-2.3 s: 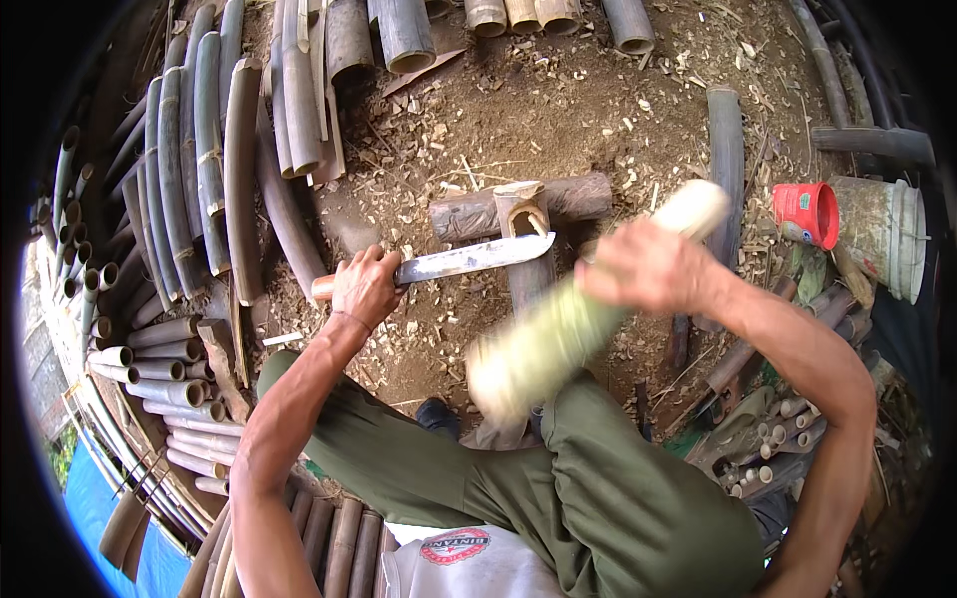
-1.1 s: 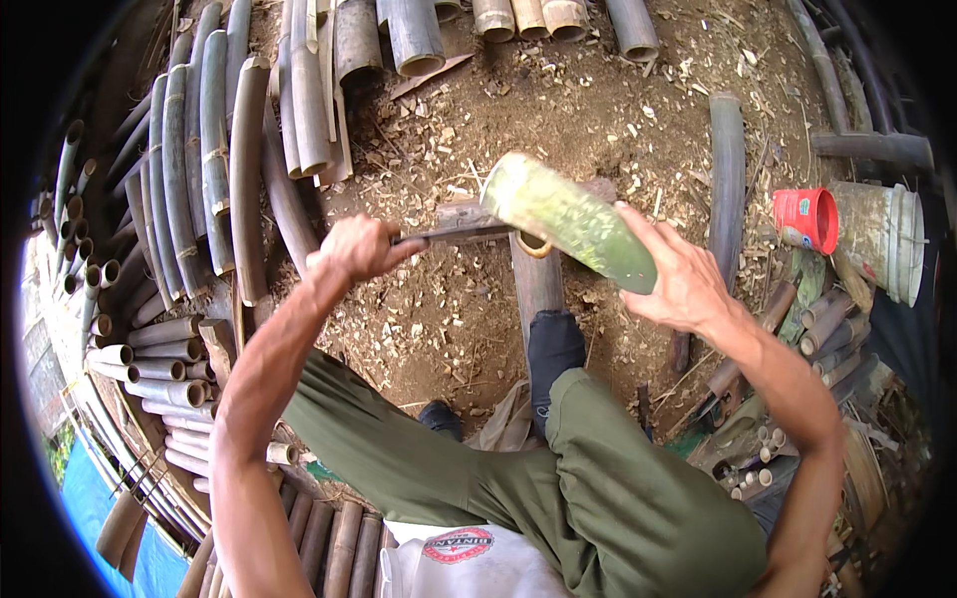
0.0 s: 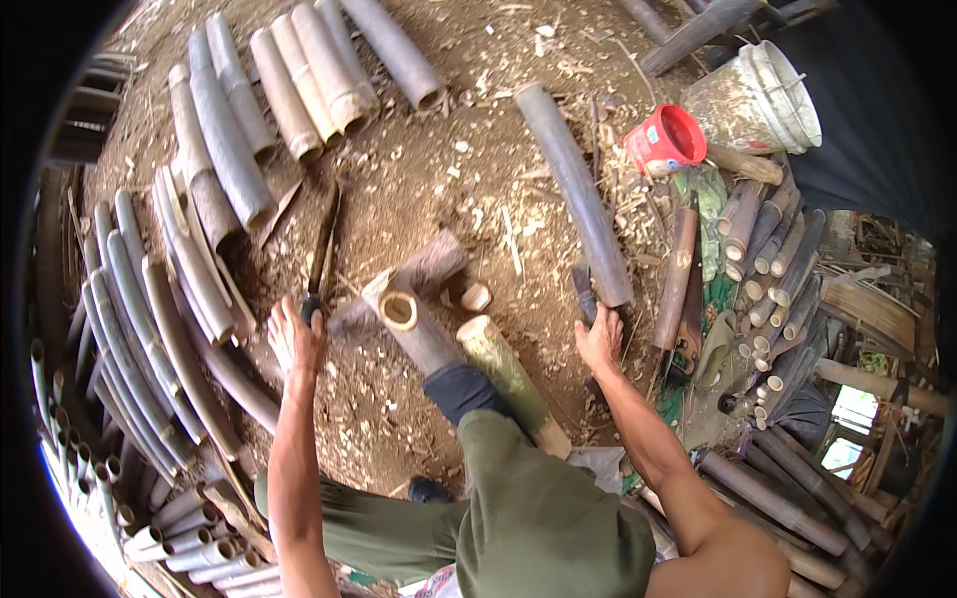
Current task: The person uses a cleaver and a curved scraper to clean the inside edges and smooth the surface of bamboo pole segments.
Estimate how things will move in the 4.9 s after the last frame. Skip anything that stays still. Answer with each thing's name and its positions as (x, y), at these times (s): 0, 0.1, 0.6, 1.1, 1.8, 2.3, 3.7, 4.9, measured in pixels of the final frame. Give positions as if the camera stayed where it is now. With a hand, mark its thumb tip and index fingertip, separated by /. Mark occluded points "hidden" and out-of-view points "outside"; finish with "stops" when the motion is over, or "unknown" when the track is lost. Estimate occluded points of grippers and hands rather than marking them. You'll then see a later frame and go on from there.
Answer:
curved scraper knife with dark handle: (585, 296) (589, 301) (711, 173) (636, 169) (471, 356) (451, 324) (349, 306) (442, 385)
left hand: (314, 313)/(284, 296) (325, 323)/(305, 307) (392, 418)/(385, 413) (481, 385)/(477, 364) (447, 335)/(476, 335) (442, 306)/(465, 315) (374, 310)/(363, 314) (436, 433)/(420, 403)
right hand: (580, 325)/(600, 305) (587, 331)/(603, 309) (715, 148)/(707, 155) (636, 194)/(621, 147) (487, 349)/(474, 334) (463, 335)/(450, 312) (417, 302)/(385, 309) (420, 361)/(419, 374)

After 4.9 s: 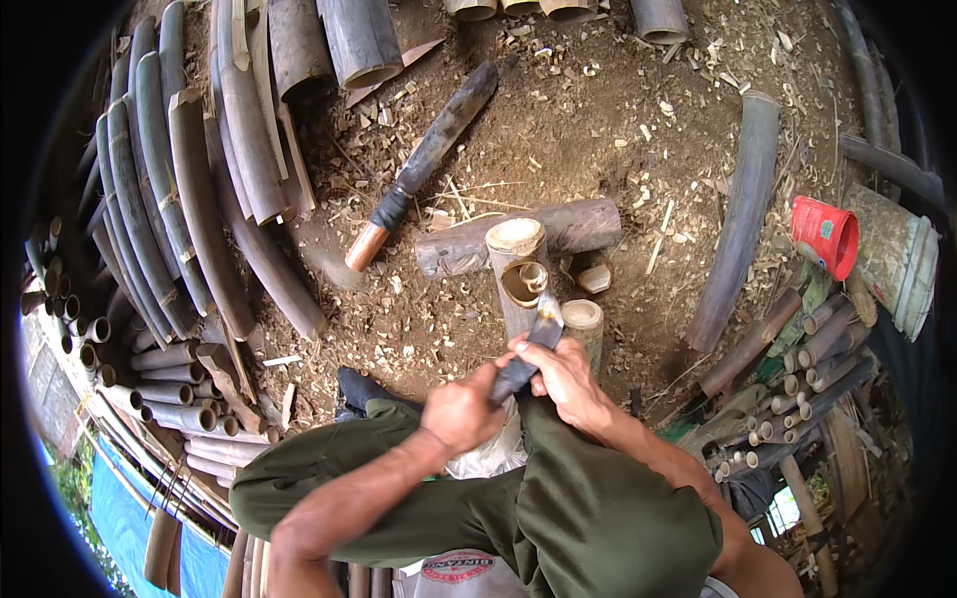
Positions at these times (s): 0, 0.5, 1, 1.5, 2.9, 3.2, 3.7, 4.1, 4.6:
curved scraper knife with dark handle: (523, 359) (471, 329) (461, 287) (580, 325) (541, 340) (569, 298) (569, 311) (488, 352) hidden
left hand: (497, 407)/(492, 368) (450, 359)/(437, 344) (489, 300)/(475, 307) (596, 313)/(578, 340) (529, 317)/(525, 347) (566, 286)/(590, 298) (559, 342)/(570, 318) (489, 397)/(473, 371) (491, 301)/(481, 301)
right hand: (520, 337)/(510, 344) (467, 317)/(461, 324) (537, 286)/(510, 285) (581, 351)/(583, 314) (535, 357)/(541, 323) (590, 318)/(578, 287) (565, 312)/(581, 302) (485, 333)/(481, 354) (552, 281)/(526, 274)

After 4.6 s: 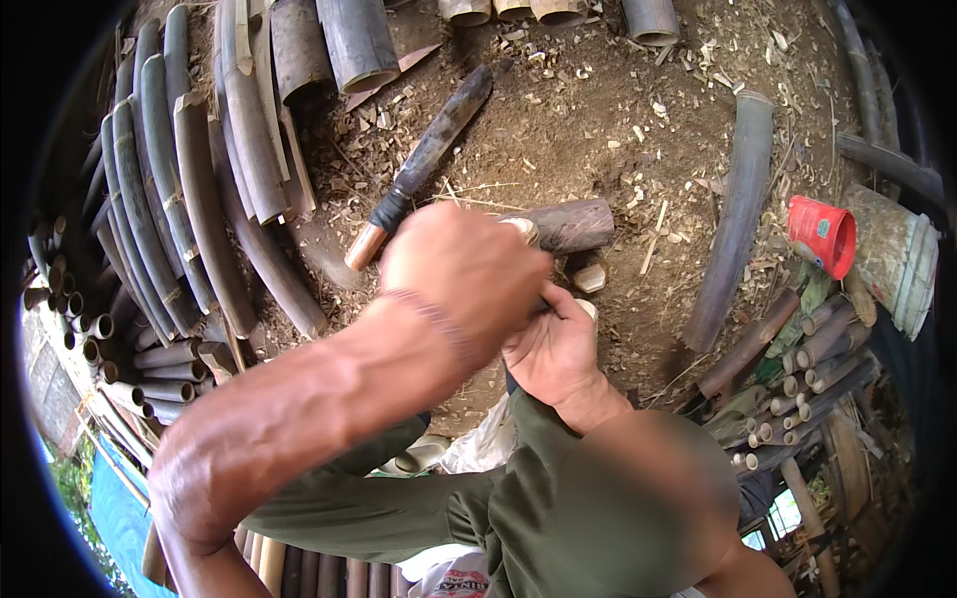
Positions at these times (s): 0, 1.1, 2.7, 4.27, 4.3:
curved scraper knife with dark handle: hidden (512, 345) (465, 324) (570, 272) (571, 269)
left hand: (476, 301)/(468, 301) (470, 383)/(467, 367) (443, 359)/(434, 342) (509, 280)/(543, 266) (504, 281)/(539, 264)
right hand: (538, 281)/(512, 275) (508, 330)/(497, 333) (460, 319)/(457, 319) (559, 309)/(562, 304) (555, 306)/(559, 301)

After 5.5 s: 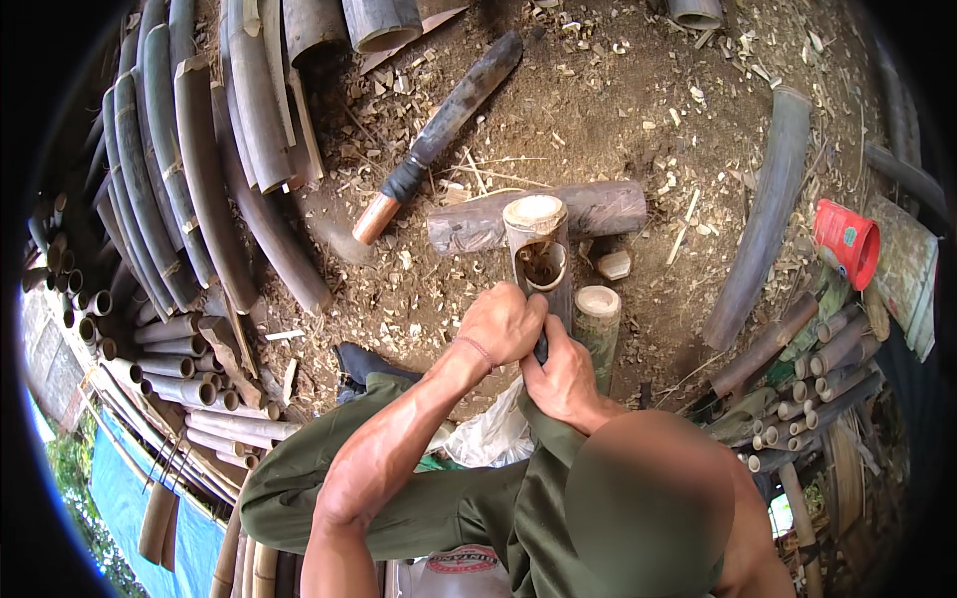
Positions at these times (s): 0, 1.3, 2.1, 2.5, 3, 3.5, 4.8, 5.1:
curved scraper knife with dark handle: (538, 338) (534, 334) (601, 216) (594, 328) (479, 301) (492, 207) (489, 336) (537, 362)
left hand: (544, 302)/(521, 324) (539, 294)/(517, 319) (516, 260)/(567, 254) (577, 409)/(562, 337) (432, 335)/(420, 308) (539, 270)/(518, 276) (424, 356)/(437, 331) (478, 385)/(483, 365)
right hand: (527, 351)/(539, 320) (525, 353)/(536, 303) (583, 275)/(588, 265) (578, 327)/(578, 330) (489, 276)/(457, 294) (571, 265)/(535, 252) (509, 325)/(483, 322) (534, 351)/(520, 343)

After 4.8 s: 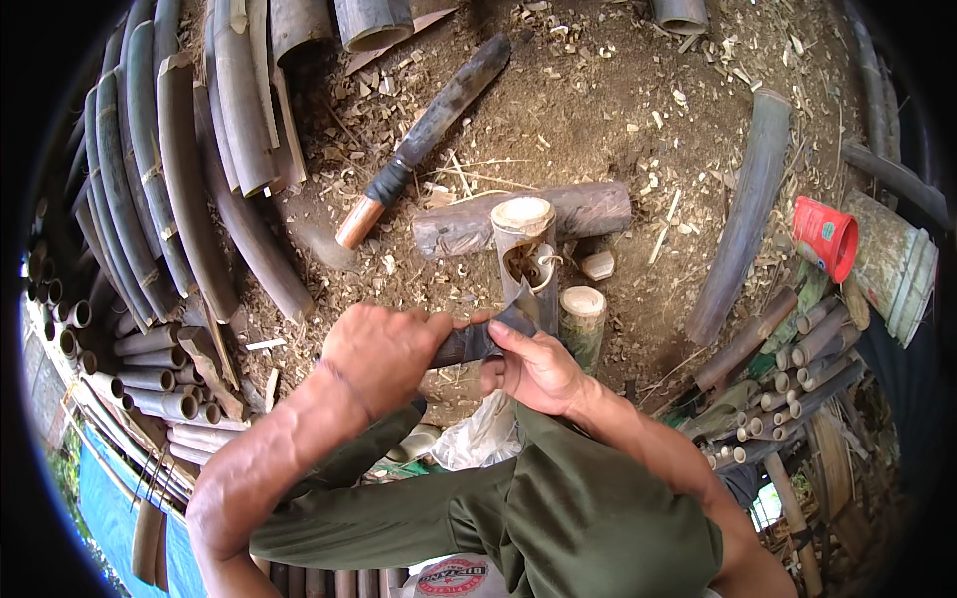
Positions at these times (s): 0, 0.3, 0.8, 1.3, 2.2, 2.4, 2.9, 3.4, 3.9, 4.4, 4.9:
curved scraper knife with dark handle: (478, 338) (526, 362) (522, 342) (513, 331) (569, 329) (590, 326) (568, 330) (538, 334) (606, 227) (635, 302) (693, 289)
left hand: (414, 360)/(426, 334) (468, 388)/(472, 367) (486, 395)/(481, 367) (509, 381)/(492, 343) (558, 431)/(509, 376) (585, 333)/(598, 340) (559, 307)/(567, 353) (541, 303)/(525, 333) (525, 261)/(571, 253) (625, 389)/(600, 327) (511, 298)/(487, 261)
right hand: (499, 326)/(472, 324) (524, 351)/(509, 344) (520, 331)/(509, 336) (502, 323)/(497, 328) (561, 358)/(549, 312) (619, 346)/(610, 302) (574, 351)/(572, 333) (532, 357)/(538, 309) (580, 271)/(582, 263) (647, 296)/(628, 288) (660, 299)/(677, 266)

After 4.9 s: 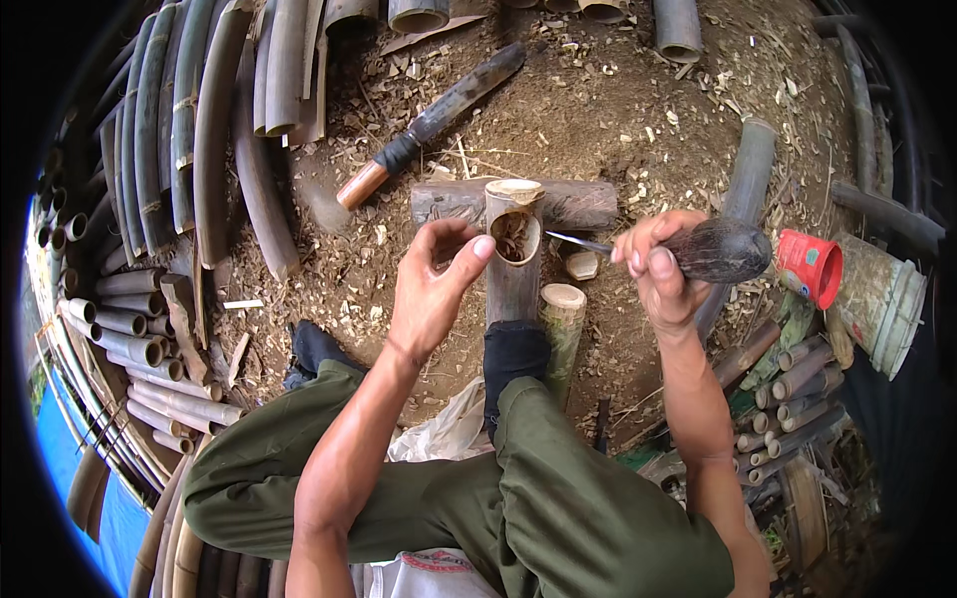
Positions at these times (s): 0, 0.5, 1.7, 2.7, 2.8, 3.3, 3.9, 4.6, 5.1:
curved scraper knife with dark handle: (673, 250) (628, 239) (545, 352) (532, 353) (532, 348) (529, 326) (597, 198) (689, 228) (655, 269)
long brown bamboo pole: (212, 132) (212, 132) (212, 132) (212, 132) (212, 132) (212, 132) (212, 132) (212, 132) (232, 156)
left hand: (494, 252)/(475, 231) (539, 278)/(503, 245) (537, 279)/(520, 239) (522, 278)/(512, 240) (522, 271)/(514, 243) (520, 263)/(505, 237) (535, 234)/(513, 245) (256, 192)/(212, 190) (246, 203)/(266, 173)
right hand: (641, 258)/(657, 227) (596, 244)/(610, 216) (531, 386)/(523, 369) (531, 384)/(521, 371) (530, 378)/(520, 366) (522, 347)/(521, 338) (570, 190)/(583, 178) (667, 243)/(704, 215) (630, 331)/(664, 306)

